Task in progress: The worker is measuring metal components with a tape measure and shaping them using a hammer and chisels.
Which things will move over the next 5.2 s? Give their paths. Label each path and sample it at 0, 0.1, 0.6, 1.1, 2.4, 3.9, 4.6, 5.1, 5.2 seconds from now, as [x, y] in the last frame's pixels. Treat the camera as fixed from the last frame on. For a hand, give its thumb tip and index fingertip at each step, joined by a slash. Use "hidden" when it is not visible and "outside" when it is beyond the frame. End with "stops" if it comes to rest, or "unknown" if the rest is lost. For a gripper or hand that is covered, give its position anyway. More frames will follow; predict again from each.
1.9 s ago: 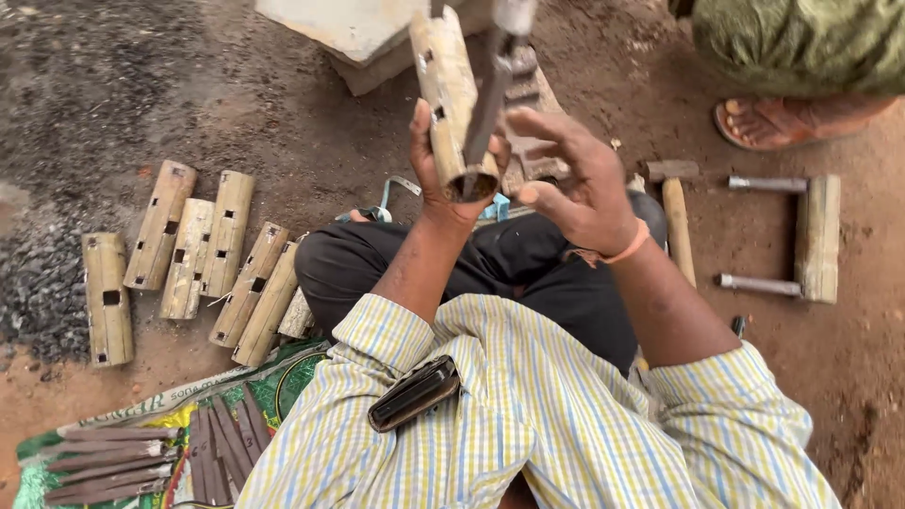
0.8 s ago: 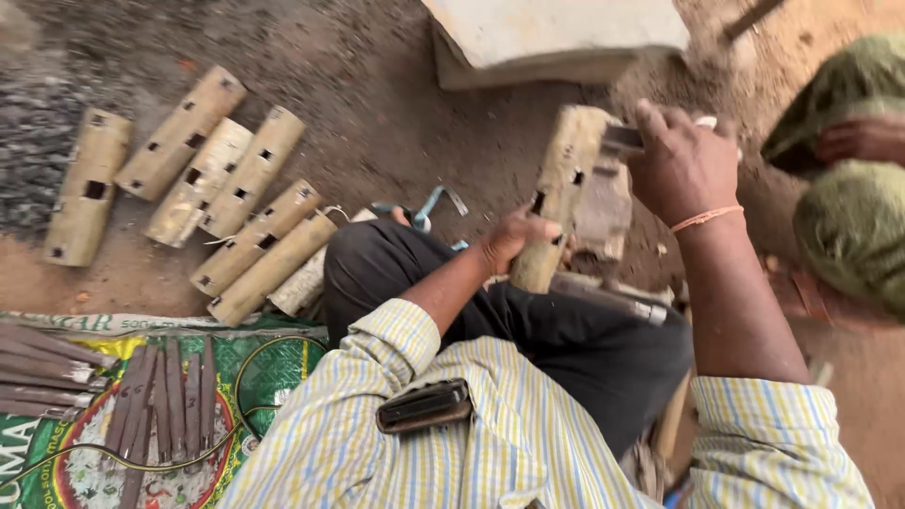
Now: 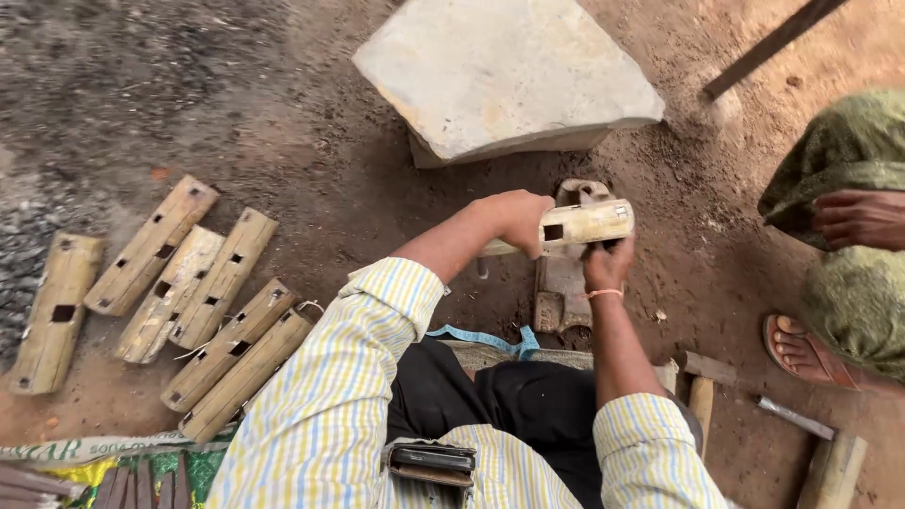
bamboo tube with square holes: [554, 229] [561, 230] [553, 241] [538, 247] [541, 241] [540, 243] [543, 241] [528, 248] [529, 246]
wooden-handled hammer: [701, 403] [701, 403] [701, 403] [679, 421] [697, 261] [644, 248] [646, 372] stops
tapered metal tine with silver tip: [482, 266] [489, 265] [502, 269] [504, 281] hidden hidden hidden hidden hidden
tapered metal tine with silver tip: [608, 246] [606, 250] [591, 257] [581, 261] hidden hidden hidden hidden hidden
left hand: [530, 257]/[543, 225] [530, 258]/[543, 223] [521, 262]/[533, 223] [513, 272]/[523, 232] [500, 265]/[515, 225] [501, 265]/[512, 229] [545, 265]/[547, 231] [557, 256]/[552, 225] [565, 239]/[553, 229]
right hand: [588, 229]/[607, 214] [592, 234]/[609, 218] [867, 356]/[843, 298] [678, 428]/[696, 419] [662, 282]/[677, 265] [650, 299]/[668, 280] [604, 333]/[620, 308] [453, 284]/[458, 274] [468, 290]/[473, 279]

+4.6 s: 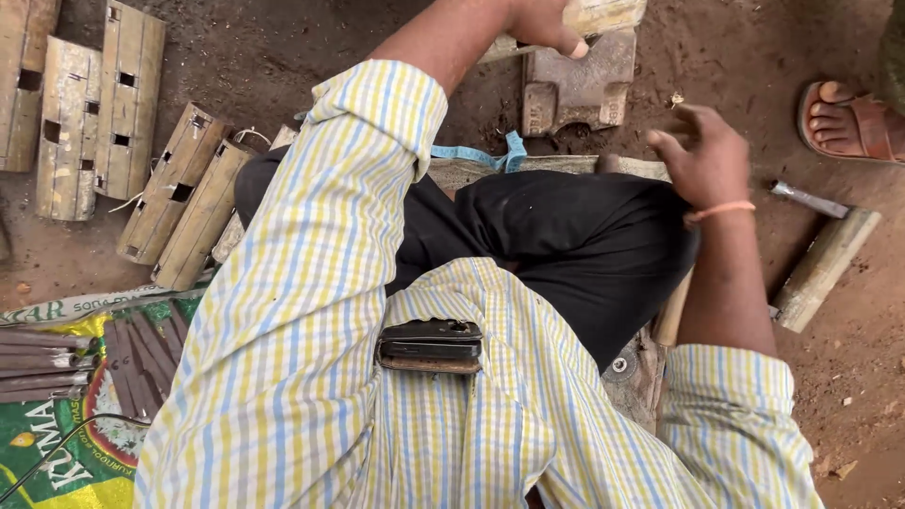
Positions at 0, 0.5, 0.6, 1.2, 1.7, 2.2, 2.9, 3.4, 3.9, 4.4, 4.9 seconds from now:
bamboo tube with square holes: [573, 21] [550, 35] [551, 33] [543, 36] [517, 32] [516, 31] [507, 29] [510, 27] [510, 36] [518, 35] [509, 33]
wooden-handled hammer: [674, 304] [674, 304] [674, 304] [674, 304] [674, 304] [674, 304] [685, 232] [812, 135] [674, 109] [706, 119] [641, 121]
left hand: [572, 61]/[579, 4] [591, 45]/outside [606, 15]/outside outside [496, 18]/[485, 15] [502, 9]/[484, 10] [493, 6]/[458, 17] [499, 7]/[460, 13] [502, 13]/[464, 8] [503, 13]/[459, 6] [502, 12]/outside
right hand: [641, 153]/[668, 118] [445, 97]/[452, 82] [466, 105]/[472, 89] [571, 104]/[582, 72] [571, 78]/[580, 61] [671, 212]/[706, 185] [681, 222]/[692, 228] [739, 143]/[779, 124] [655, 131]/[676, 101] [663, 152]/[695, 129] [655, 153]/[677, 123]

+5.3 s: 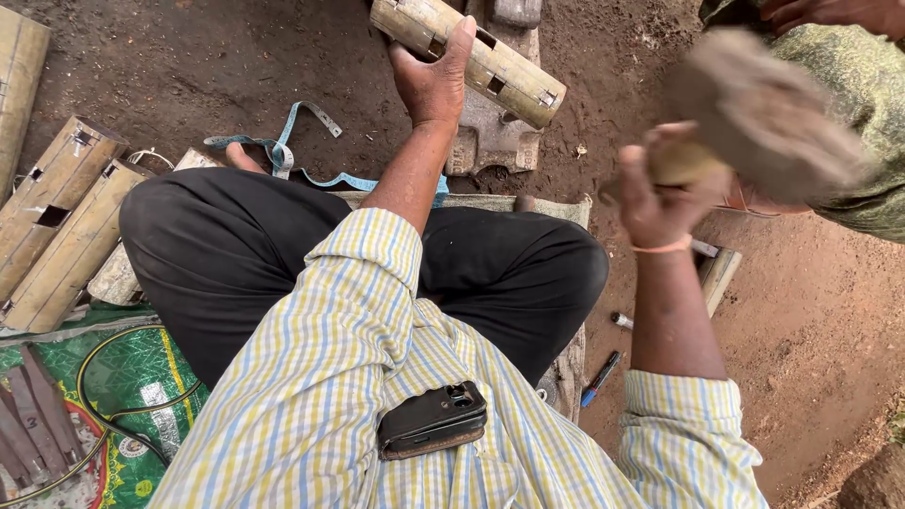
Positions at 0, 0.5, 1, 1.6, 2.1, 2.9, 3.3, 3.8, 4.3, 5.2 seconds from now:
bamboo tube with square holes: [470, 57] [466, 55] [468, 50] outside [454, 93] [465, 129] [477, 109] [470, 108] [456, 106] [390, 64]
wooden-handled hammer: [707, 144] [712, 153] [617, 120] [629, 278] [653, 256] stops
tapered metal tine with silver tip: [509, 117] [508, 116] [519, 105] [539, 85] [518, 204] [536, 184] [540, 172] [541, 189] [536, 186] [515, 169]
left hand: [464, 33]/[419, 25] [459, 30]/[412, 18] [461, 30]/[421, 20] [417, 8]/outside [457, 94]/[483, 80] [445, 85]/[478, 91] [476, 85]/[472, 58] [465, 116]/[468, 48] [452, 123]/[464, 63] [375, 88]/[428, 27]
right hand: [634, 154]/[653, 138] [632, 152]/[658, 145] [608, 178]/[628, 158] [616, 275]/[637, 274] [535, 226]/[552, 169] [530, 205]/[544, 179] [527, 192]/[539, 166] [585, 202]/[565, 135] [641, 170]/[573, 105] [551, 197]/[573, 144]

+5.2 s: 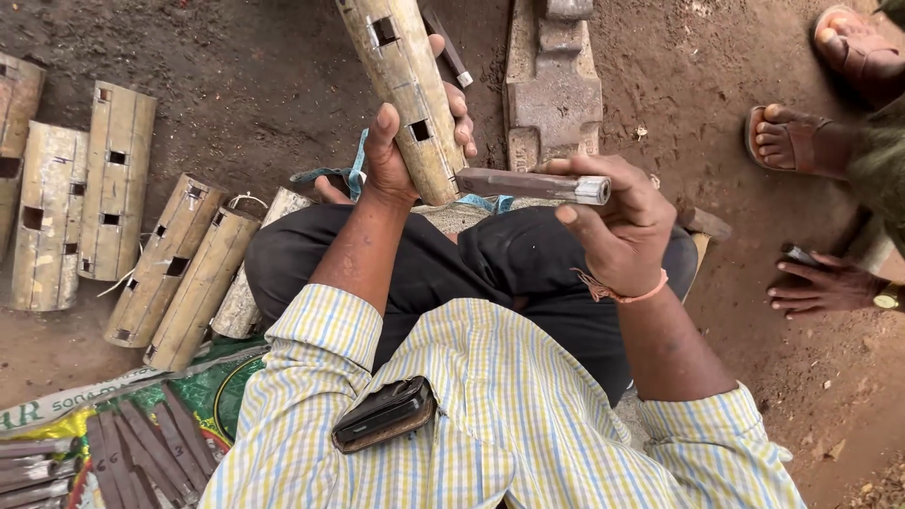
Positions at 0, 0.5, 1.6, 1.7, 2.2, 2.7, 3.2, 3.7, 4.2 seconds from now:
bamboo tube with square holes: [403, 85] [459, 107] [521, 64] [516, 63] [521, 86] [519, 74] [498, 60] [506, 73] [510, 73]
wooden-handled hammer: [697, 243] [697, 243] [666, 275] [662, 272] [765, 193] [707, 108] [573, 137] [694, 133] [749, 137]
tapered metal tine with silver tip: [530, 185] [565, 130] hidden hidden hidden [506, 127] [498, 124] [499, 130] [502, 131]
left hand: [387, 114]/[440, 41] [452, 133]/[470, 71] [539, 65]/[521, 42] [541, 68]/[518, 40] [520, 71]/[508, 55] [516, 60]/[501, 44] [513, 59]/[492, 45] [518, 63]/[499, 47] [524, 63]/[501, 46]
right hand: [569, 212]/[590, 159] [590, 120]/[604, 80] [652, 262]/[695, 252] [642, 289]/[679, 282] [699, 220]/[761, 203] [620, 122]/[643, 113] [577, 168]/[589, 147] [628, 151]/[649, 145] [645, 147]/[663, 148]

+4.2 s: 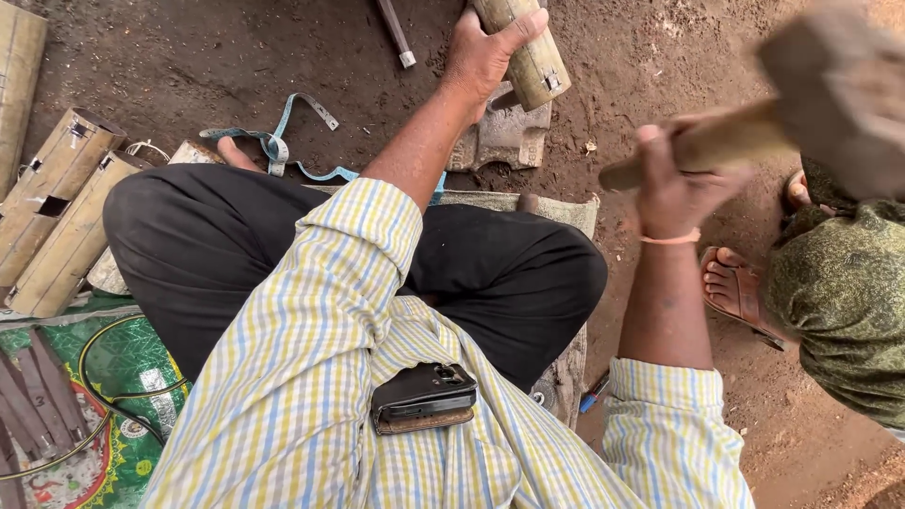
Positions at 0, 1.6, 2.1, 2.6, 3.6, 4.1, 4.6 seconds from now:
bamboo tube with square holes: [520, 40] [456, 3] [442, 14] [473, 19] hidden hidden hidden
wooden-handled hammer: [749, 130] [653, 205] stops
tapered metal tine with silver tip: [503, 100] [471, 129] [471, 134] [433, 166] hidden hidden outside
left hand: [538, 29]/[514, 12] [460, 49]/[450, 2] [450, 46]/[429, 3] [443, 93]/[448, 13] outside outside outside
right hand: [648, 131]/[667, 132] [486, 147]/[490, 126] [541, 49]/[491, 63] [469, 86]/[489, 20] unknown

